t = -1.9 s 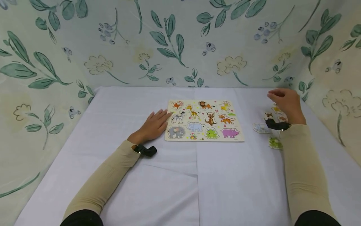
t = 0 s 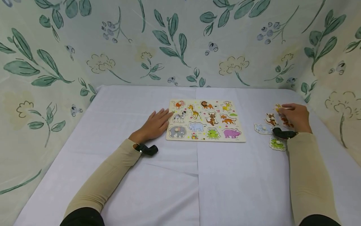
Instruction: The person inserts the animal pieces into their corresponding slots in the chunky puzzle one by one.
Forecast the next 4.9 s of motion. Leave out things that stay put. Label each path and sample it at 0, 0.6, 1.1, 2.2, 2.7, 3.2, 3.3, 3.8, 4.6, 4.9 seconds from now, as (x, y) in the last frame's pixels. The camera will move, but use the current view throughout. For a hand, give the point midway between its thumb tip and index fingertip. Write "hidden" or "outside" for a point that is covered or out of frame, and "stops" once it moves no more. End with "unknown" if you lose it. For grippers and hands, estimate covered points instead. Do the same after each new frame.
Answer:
yellow animal puzzle piece: (280, 109) (279, 109) (278, 109) (276, 103) (272, 100) (263, 98) (262, 98) (253, 98) (241, 99) (238, 100)
right hand: (285, 107) (284, 108) (283, 108) (282, 103) (277, 98) (268, 97) (267, 96) (258, 95) (246, 97) (243, 97)

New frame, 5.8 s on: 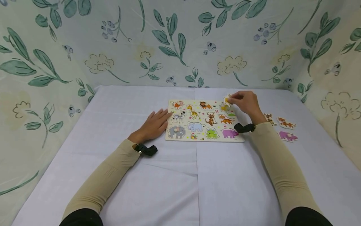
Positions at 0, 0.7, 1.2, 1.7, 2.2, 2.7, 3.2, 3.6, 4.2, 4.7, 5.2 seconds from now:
yellow animal puzzle piece: (228, 100) (226, 104) stops
right hand: (233, 98) (231, 102) (230, 104) (229, 104) (229, 105) (229, 105) (229, 105) (232, 103) (237, 97) (244, 97) (251, 101)

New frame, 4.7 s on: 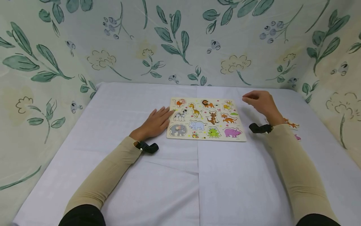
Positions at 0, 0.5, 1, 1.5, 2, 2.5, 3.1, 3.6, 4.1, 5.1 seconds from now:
right hand: (247, 97) (254, 101) (258, 105) (265, 109) (273, 111) (277, 114) (276, 117) (276, 118) (276, 118) (275, 115)

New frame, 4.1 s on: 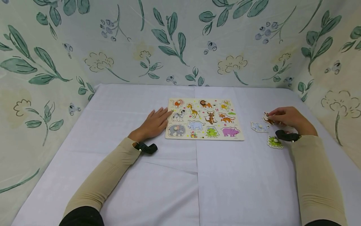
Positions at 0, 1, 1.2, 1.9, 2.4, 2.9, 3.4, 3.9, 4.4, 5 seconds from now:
brown deer puzzle piece: (269, 118) (267, 116) (265, 115) (254, 114) (247, 113) (243, 112) (237, 111) (231, 110) (224, 108) (220, 111)
right hand: (272, 117) (272, 114) (269, 113) (257, 112) (250, 111) (246, 111) (240, 109) (233, 108) (226, 106) (223, 109)

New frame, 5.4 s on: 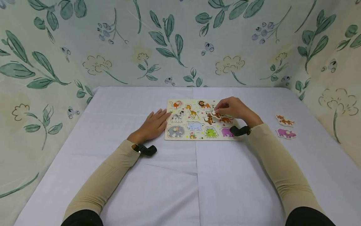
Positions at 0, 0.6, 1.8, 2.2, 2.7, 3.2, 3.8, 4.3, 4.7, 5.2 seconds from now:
brown deer puzzle piece: (217, 112) (213, 114) (209, 118) stops
right hand: (219, 111) (216, 113) (212, 116) (211, 117) (211, 117) (211, 117) (211, 117) (217, 112) (223, 107) (231, 102)

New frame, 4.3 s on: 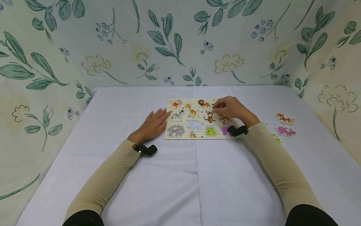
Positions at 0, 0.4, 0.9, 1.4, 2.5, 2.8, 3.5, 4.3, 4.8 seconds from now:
right hand: (216, 111) (222, 106) (230, 101) (238, 96) (260, 100) (265, 101) (275, 103) (284, 108) (287, 114)

